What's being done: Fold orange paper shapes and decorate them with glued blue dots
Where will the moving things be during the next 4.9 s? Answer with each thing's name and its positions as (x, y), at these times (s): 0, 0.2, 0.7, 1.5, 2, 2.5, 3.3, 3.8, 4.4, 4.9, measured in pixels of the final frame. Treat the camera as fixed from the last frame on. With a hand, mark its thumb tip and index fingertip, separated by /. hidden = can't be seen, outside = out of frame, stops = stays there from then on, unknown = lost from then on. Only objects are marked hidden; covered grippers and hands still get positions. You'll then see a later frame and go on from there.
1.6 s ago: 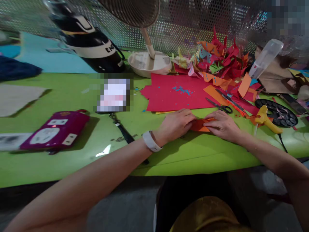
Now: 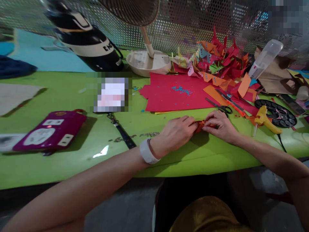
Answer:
left hand: (194, 128)/(193, 129) (194, 128)/(193, 129) (193, 128)/(194, 128) (196, 137)/(192, 133) (195, 134)/(192, 132) (198, 138)/(194, 132) (198, 132)/(197, 129) (200, 129)/(198, 131) (197, 127)/(195, 127) (199, 127)/(194, 129)
right hand: (201, 128)/(203, 128) (201, 129)/(203, 129) (202, 130)/(203, 130) (206, 128)/(203, 125) (208, 134)/(200, 126) (206, 136)/(204, 129) (207, 134)/(204, 128) (205, 132)/(203, 128) (206, 132)/(203, 126) (209, 130)/(204, 130)

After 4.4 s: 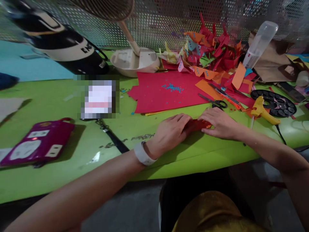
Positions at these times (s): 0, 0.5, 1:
left hand: (191, 125)/(190, 124) (193, 124)/(189, 127) (195, 141)/(197, 131)

